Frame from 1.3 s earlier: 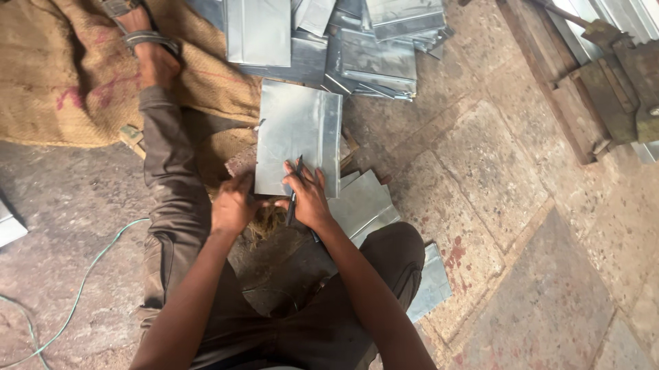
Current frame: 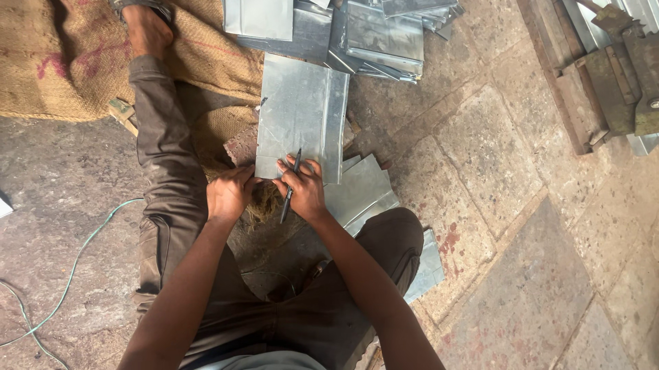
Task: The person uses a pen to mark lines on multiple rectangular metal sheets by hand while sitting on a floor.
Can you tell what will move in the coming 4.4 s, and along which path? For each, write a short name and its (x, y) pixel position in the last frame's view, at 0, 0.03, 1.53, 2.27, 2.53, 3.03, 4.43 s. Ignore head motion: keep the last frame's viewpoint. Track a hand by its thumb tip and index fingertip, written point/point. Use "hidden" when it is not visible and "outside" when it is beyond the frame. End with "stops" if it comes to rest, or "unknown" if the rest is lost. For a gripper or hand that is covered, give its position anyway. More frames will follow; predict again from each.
dark pen: (291, 186) (291, 186) (291, 185) (292, 137) (288, 140) (298, 140) (304, 177)
left hand: (258, 179)/(252, 168) (258, 179)/(252, 168) (271, 186)/(267, 171) (268, 193)/(266, 171) stops
right hand: (276, 181)/(284, 180) (276, 181)/(285, 181) (278, 182)/(279, 172) (272, 148)/(270, 145) (269, 150)/(267, 147) (280, 152)/(278, 147) (289, 170)/(288, 159)

